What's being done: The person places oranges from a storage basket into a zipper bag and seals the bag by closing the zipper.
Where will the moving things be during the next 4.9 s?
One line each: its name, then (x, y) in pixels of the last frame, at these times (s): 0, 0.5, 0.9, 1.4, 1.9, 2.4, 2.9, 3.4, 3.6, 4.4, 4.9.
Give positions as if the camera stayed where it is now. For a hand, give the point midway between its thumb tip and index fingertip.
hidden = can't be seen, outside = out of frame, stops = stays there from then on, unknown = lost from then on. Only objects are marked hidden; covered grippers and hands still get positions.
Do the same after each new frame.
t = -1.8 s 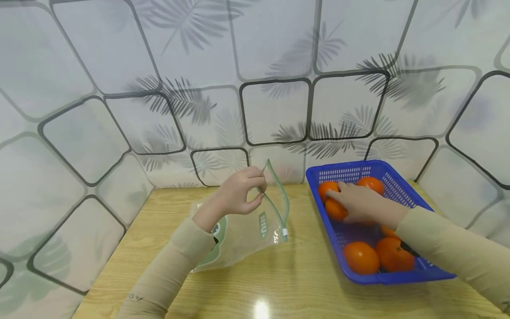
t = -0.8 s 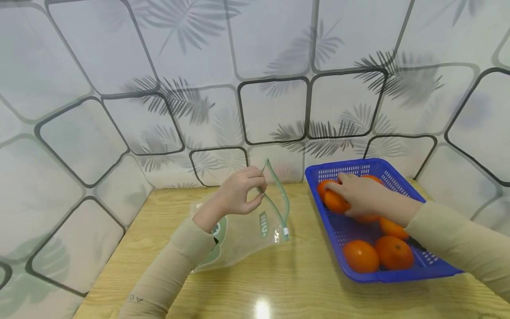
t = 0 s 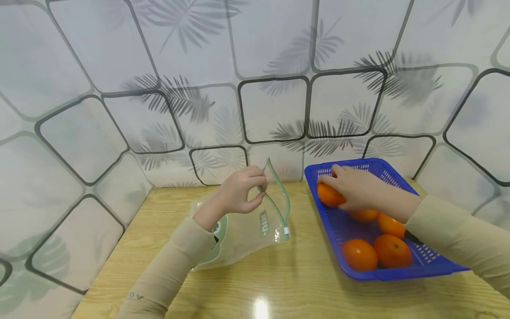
orange: (331, 193) (323, 190) (313, 192) (302, 192) (293, 191) (289, 192) (289, 192) (243, 220) (228, 224) stops
right hand: (328, 195) (318, 192) (308, 194) (299, 193) (289, 192) (284, 193) (285, 192) (286, 192) (289, 192) (300, 192) (309, 187)

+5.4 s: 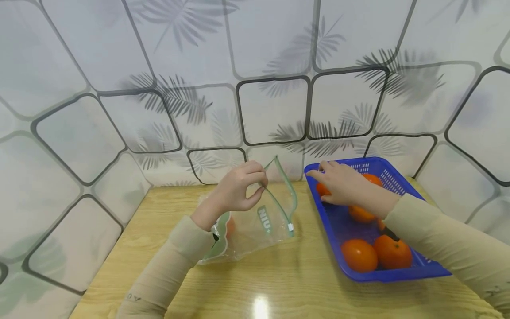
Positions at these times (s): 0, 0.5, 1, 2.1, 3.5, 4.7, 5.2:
right hand: (313, 187) (320, 184) (324, 185) (325, 190) stops

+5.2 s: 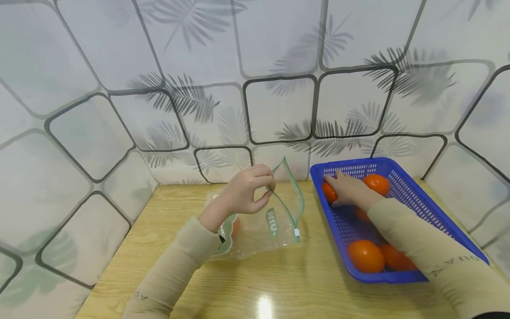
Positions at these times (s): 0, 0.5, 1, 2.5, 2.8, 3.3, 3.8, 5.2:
orange: (332, 191) (332, 192) (333, 193) (339, 197) (339, 195) (334, 193) (326, 190) (303, 195)
right hand: (328, 192) (328, 192) (329, 193) (334, 200) (334, 199) (328, 196) (320, 193) (297, 198)

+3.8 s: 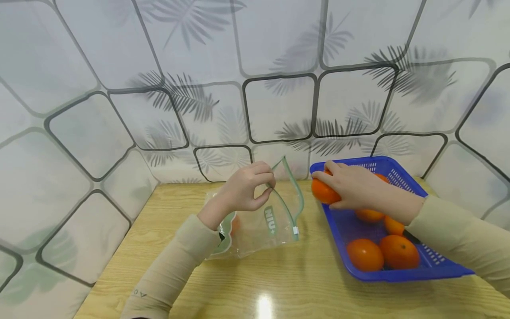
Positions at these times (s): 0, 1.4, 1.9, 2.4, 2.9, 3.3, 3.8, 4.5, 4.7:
orange: (326, 189) (303, 194) (301, 197) (301, 200) (301, 200) (299, 200) (273, 209) (245, 222) (245, 223)
right hand: (320, 192) (296, 197) (296, 201) (296, 203) (296, 204) (295, 203) (295, 205) (299, 203) (302, 203)

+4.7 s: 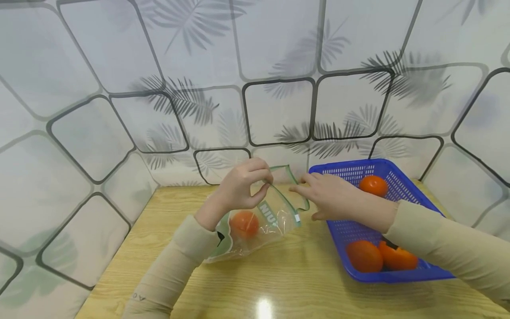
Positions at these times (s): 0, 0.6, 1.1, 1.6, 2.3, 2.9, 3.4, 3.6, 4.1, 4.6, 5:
right hand: (301, 204) (304, 204) (310, 203) (315, 202) (325, 200) (336, 201) (343, 200) (344, 202) (350, 202) (355, 204) (356, 207)

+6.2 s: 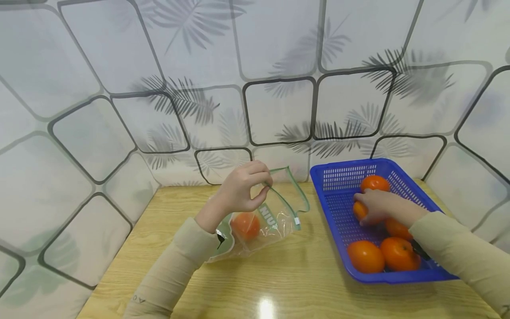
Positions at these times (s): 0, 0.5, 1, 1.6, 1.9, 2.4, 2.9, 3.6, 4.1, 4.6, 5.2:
clear zipper bag with green trim: (255, 217) (255, 217) (255, 217) (255, 216) (254, 214) (254, 209) stops
orange: (367, 210) (366, 210) (367, 209) (365, 206) (366, 205) (366, 204) (367, 202) (366, 194) (361, 189) (358, 184) (350, 178)
left hand: (268, 187) (268, 187) (268, 187) (268, 184) (266, 180) (259, 172) (255, 164) (256, 167) (259, 168) stops
right hand: (357, 211) (358, 212) (358, 212) (358, 209) (358, 208) (359, 208) (360, 206) (358, 198) (353, 193) (349, 187) (340, 181)

